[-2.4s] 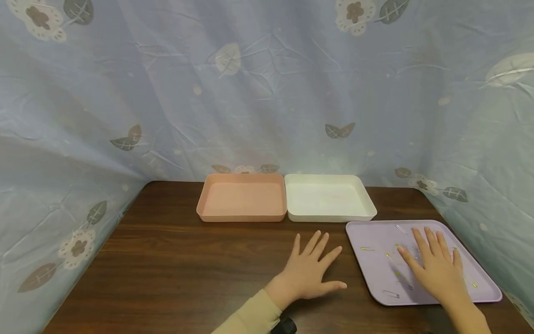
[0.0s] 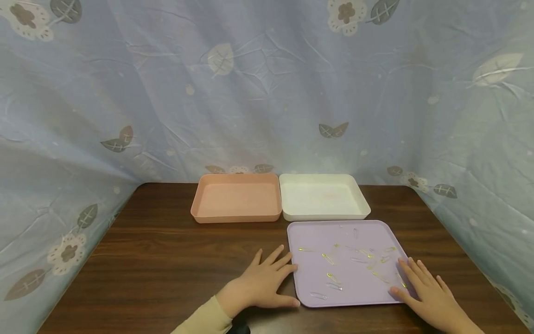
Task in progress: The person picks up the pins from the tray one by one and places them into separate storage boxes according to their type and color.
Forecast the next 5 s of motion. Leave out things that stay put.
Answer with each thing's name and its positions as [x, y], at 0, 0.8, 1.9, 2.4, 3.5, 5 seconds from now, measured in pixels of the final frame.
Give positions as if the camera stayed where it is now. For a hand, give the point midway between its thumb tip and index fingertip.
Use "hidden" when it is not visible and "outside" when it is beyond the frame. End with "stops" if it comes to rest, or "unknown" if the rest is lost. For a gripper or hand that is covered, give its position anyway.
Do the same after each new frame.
purple tray: [350, 263] [306, 261] [281, 260] stops
left hand: [298, 283] [250, 279] [222, 278] [219, 241] [209, 191] [211, 194]
right hand: [395, 273] [355, 279] [331, 278] [326, 255] [327, 223] [313, 254]

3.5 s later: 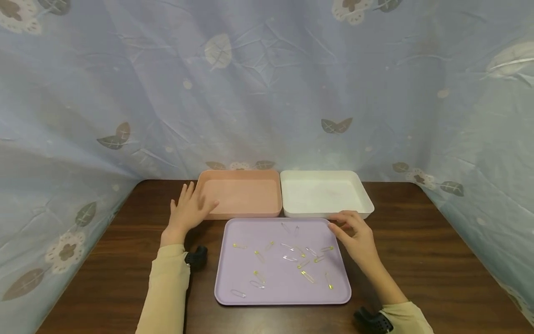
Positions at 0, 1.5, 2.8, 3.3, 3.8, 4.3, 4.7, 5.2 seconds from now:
silver safety pin: [313, 251] [313, 251] [311, 247] [306, 236] [299, 224] [285, 210] [273, 197] [266, 187]
right hand: [329, 222] [314, 254] [314, 249] [311, 239] [304, 224] [289, 210] [277, 197] [271, 185]

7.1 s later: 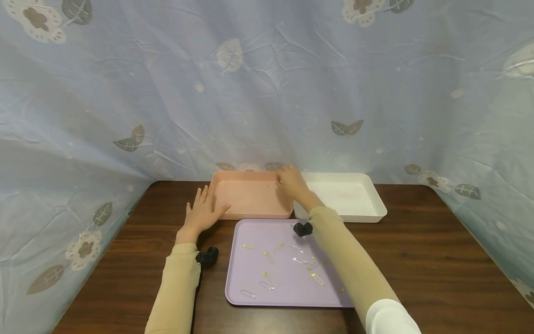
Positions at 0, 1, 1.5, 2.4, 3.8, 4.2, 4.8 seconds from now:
right hand: [278, 182] [302, 197] [309, 212] [308, 244] [304, 262] stops

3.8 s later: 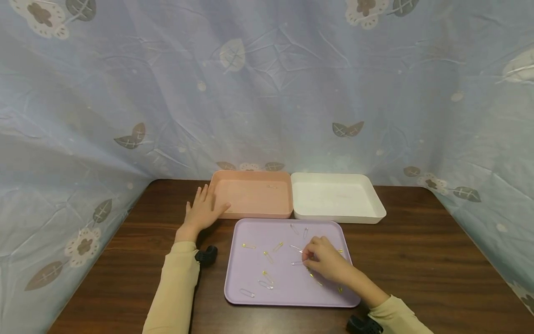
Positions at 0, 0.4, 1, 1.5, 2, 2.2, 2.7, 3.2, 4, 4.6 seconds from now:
silver safety pin: [298, 263] [298, 263] [296, 260] [289, 247] [281, 235] [278, 225] [276, 203] [266, 190] [259, 182] [256, 182]
right hand: [304, 262] [305, 262] [303, 259] [296, 248] [288, 234] [284, 226] [282, 204] [272, 190] [266, 177] [261, 176]

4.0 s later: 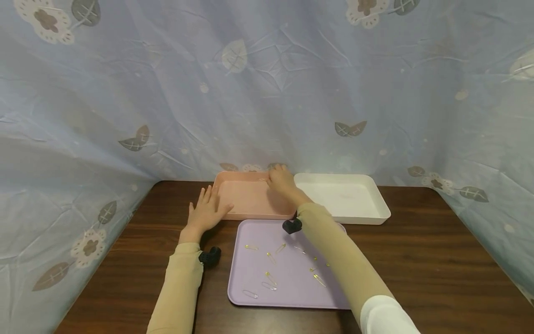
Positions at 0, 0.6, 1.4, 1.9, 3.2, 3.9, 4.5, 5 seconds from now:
right hand: [269, 178] [264, 177] [261, 178] [261, 182] [291, 204] [306, 216] [308, 231] [309, 236]

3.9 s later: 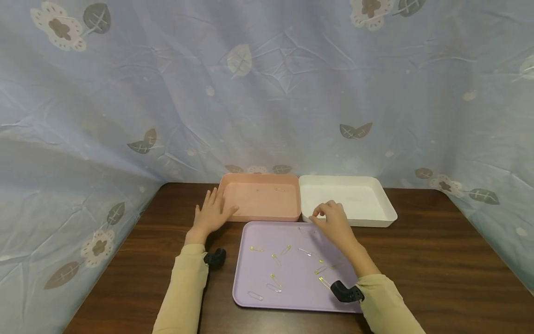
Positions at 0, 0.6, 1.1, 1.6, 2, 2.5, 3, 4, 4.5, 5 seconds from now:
silver safety pin: [311, 236] [311, 236] [311, 235] [312, 233] [313, 234] [313, 234] [309, 228] [287, 206] [281, 195] [277, 191]
right hand: [310, 218] [313, 233] [314, 238] [317, 237] [320, 239] [319, 237] [312, 231] [291, 208] [290, 198] [282, 192]

